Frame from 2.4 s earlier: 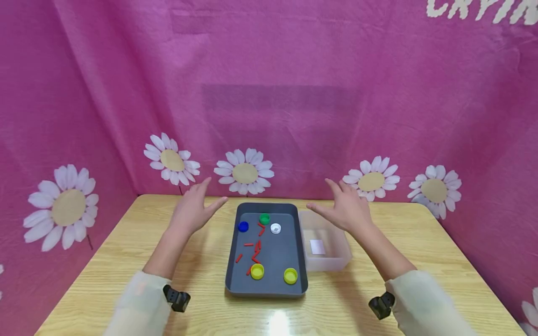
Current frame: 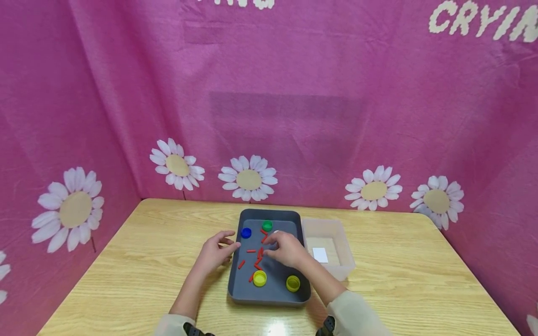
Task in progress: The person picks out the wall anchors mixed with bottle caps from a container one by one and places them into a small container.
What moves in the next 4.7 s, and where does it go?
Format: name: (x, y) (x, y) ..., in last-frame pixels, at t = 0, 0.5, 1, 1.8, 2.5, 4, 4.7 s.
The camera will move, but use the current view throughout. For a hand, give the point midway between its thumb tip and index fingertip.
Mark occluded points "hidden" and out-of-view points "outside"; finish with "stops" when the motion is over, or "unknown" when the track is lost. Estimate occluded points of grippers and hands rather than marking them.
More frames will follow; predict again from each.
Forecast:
red wall anchor: (261, 252) (261, 252) (262, 251) (262, 246) (274, 235) (316, 228) (312, 229)
right hand: (267, 245) (265, 247) (265, 248) (265, 244) (278, 230) (319, 227) (315, 229)

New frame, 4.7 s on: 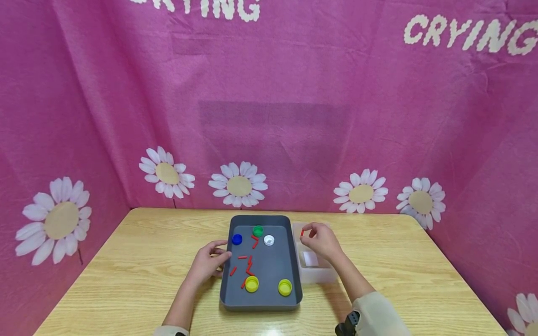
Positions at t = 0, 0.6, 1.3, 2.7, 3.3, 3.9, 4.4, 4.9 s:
red wall anchor: (302, 232) (302, 233) hidden (323, 244) stops
right hand: (305, 232) (304, 233) (304, 231) (270, 232) (261, 242) stops

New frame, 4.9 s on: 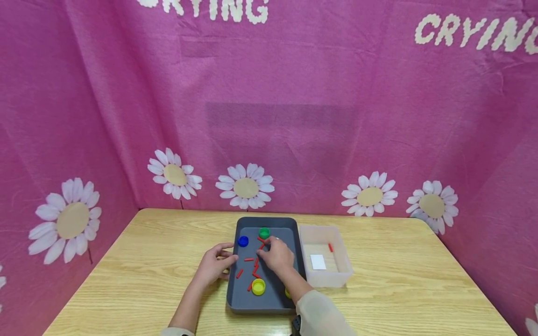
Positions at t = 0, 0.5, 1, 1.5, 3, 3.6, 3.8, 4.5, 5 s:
red wall anchor: (261, 246) (262, 246) (262, 247) (265, 244) (305, 229) (318, 234) (318, 234) (317, 234) (309, 236)
right hand: (265, 244) (264, 245) (265, 246) (267, 243) (306, 229) (318, 233) (318, 234) (317, 233) (310, 235)

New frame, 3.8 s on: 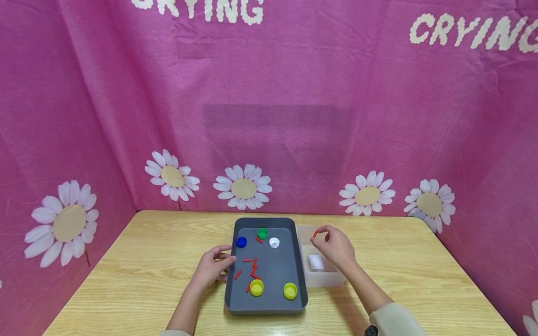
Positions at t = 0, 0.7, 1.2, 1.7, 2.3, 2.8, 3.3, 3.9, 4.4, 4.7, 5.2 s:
red wall anchor: (315, 234) (313, 234) (306, 236) (310, 255) stops
right hand: (316, 234) (315, 233) (308, 235) (308, 234) (304, 227) (289, 226) (273, 231) (262, 239) stops

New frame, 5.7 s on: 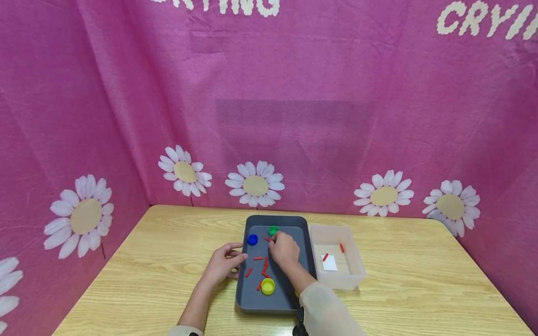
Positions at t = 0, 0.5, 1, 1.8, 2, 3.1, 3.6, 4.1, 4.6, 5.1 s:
red wall anchor: (269, 241) (268, 238) (274, 236) (293, 232) (300, 230) (328, 234) stops
right hand: (275, 238) (274, 237) (279, 235) (300, 231) (308, 230) (334, 235) stops

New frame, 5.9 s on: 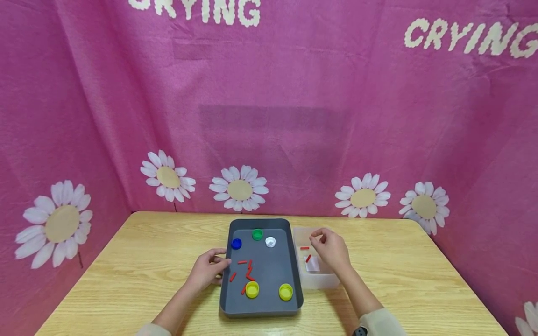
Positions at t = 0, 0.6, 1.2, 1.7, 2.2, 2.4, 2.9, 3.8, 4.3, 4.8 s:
red wall anchor: (242, 262) (242, 262) (242, 262) (242, 262) (242, 262) (242, 262) (242, 263) (244, 261) (248, 259) (255, 257)
right hand: (312, 235) (300, 233) (275, 237) (258, 247) (250, 258) (248, 259) (247, 261) (251, 258) (257, 258) (264, 254)

